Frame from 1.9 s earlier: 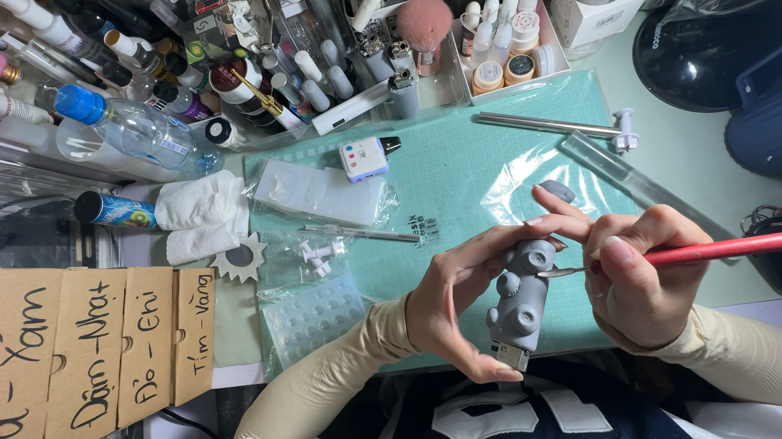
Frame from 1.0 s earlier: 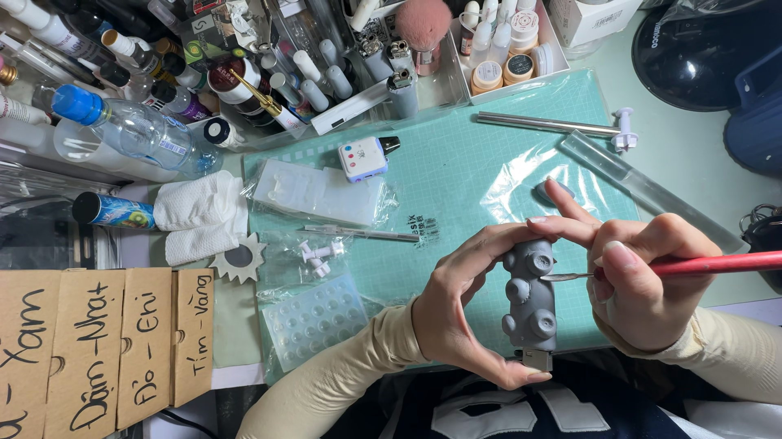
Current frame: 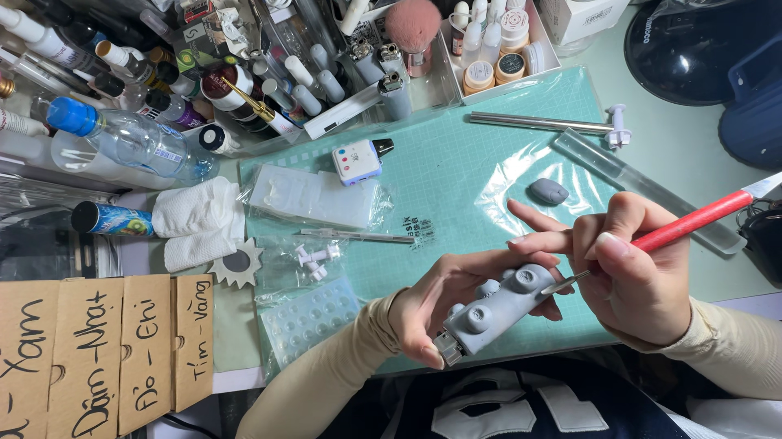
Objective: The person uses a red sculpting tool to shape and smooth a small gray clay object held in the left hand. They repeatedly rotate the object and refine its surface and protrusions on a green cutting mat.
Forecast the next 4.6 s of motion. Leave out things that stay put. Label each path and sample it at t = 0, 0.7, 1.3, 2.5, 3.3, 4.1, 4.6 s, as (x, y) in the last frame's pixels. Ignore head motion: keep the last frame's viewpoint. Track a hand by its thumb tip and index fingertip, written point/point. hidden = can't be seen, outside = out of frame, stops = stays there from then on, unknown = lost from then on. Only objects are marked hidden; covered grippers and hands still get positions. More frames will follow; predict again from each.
gray clay-covered lighter: (495, 315) (497, 318) (496, 320) (496, 325) (496, 329) (524, 318) (510, 301)
red sculpting tool: (670, 232) (668, 233) (670, 232) (675, 237) (688, 267) (694, 299) (673, 215)
left hand: (437, 365)/(533, 260) (438, 365)/(544, 272) (436, 367)/(540, 280) (435, 376)/(537, 289) (442, 381)/(534, 292) (524, 383)/(523, 268) (505, 360)/(519, 249)
right hand: (603, 240)/(616, 262) (605, 238)/(622, 262) (606, 231)/(624, 261) (607, 243)/(627, 272) (607, 268)/(621, 284) (611, 291)/(617, 286) (620, 215)/(620, 230)

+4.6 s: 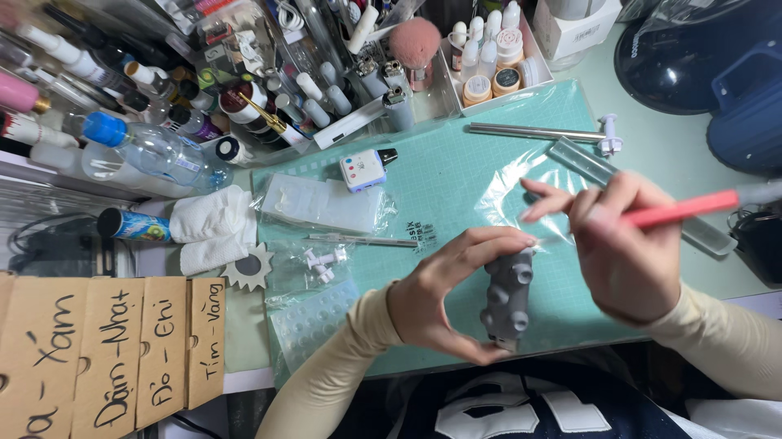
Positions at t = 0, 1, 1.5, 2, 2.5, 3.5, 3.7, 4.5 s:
gray clay-covered lighter: (507, 299) (502, 261) (490, 258) (488, 257) (482, 222) (502, 251) (478, 216) (524, 273)
red sculpting tool: (660, 215) (704, 140) (730, 152) (731, 151) (708, 158) (719, 171) (698, 166) (650, 216)
left hand: (503, 358)/(514, 248) (482, 303)/(512, 203) (503, 297)/(458, 271) (457, 270)/(458, 244) (458, 185)/(463, 173) (517, 292)/(497, 205) (497, 268)/(439, 151) (526, 306)/(500, 203)
right hand: (610, 216)/(611, 230) (641, 115)/(641, 136) (667, 113)/(658, 150) (662, 125)/(658, 154) (640, 125)/(641, 155) (656, 151)/(645, 153) (643, 148)/(635, 162) (549, 232)/(564, 218)

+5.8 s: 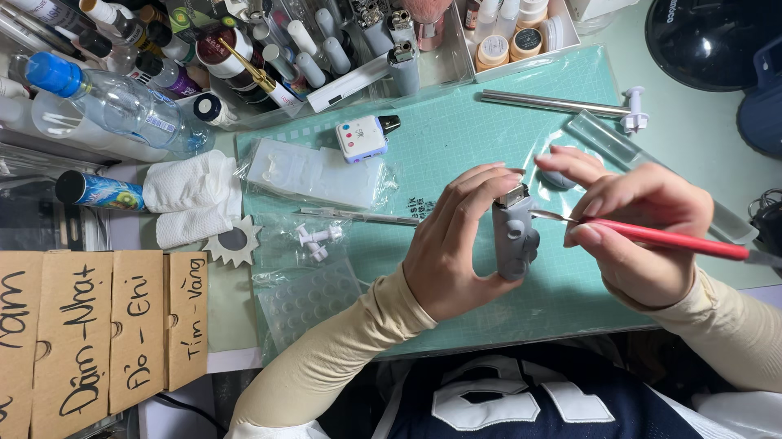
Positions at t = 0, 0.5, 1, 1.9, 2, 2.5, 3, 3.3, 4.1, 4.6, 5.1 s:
gray clay-covered lighter: (514, 233) (483, 211) (494, 223) (470, 231) (470, 231) (470, 231) (470, 231) (470, 231) (471, 207) (449, 163) (443, 211)
red sculpting tool: (660, 237) (669, 51) (524, 129) (521, 144) stops
lump of gray clay: (556, 177) (556, 177) (556, 177) (556, 177) (556, 177) (557, 229) (484, 338) (561, 283) (686, 193) hidden hidden
left hand: (526, 264)/(508, 183) (506, 249)/(470, 145) (492, 258)/(478, 157) (486, 260)/(459, 131) (489, 264)/(450, 127) (423, 357)/(376, 192) (436, 436)/(424, 170) outside/(454, 189) (499, 253)/(457, 132) (478, 201)/(421, 93) (529, 355)/(487, 169)
right hand: (591, 230)/(601, 218) (607, 92)/(586, 109) (514, 139)/(529, 118) (554, 116)/(559, 108) (553, 135)/(557, 123) (552, 248)/(546, 221) outside/(511, 232) outside/(551, 222) (740, 154)/(705, 184) (770, 156)/(710, 231) (619, 325)/(558, 204)

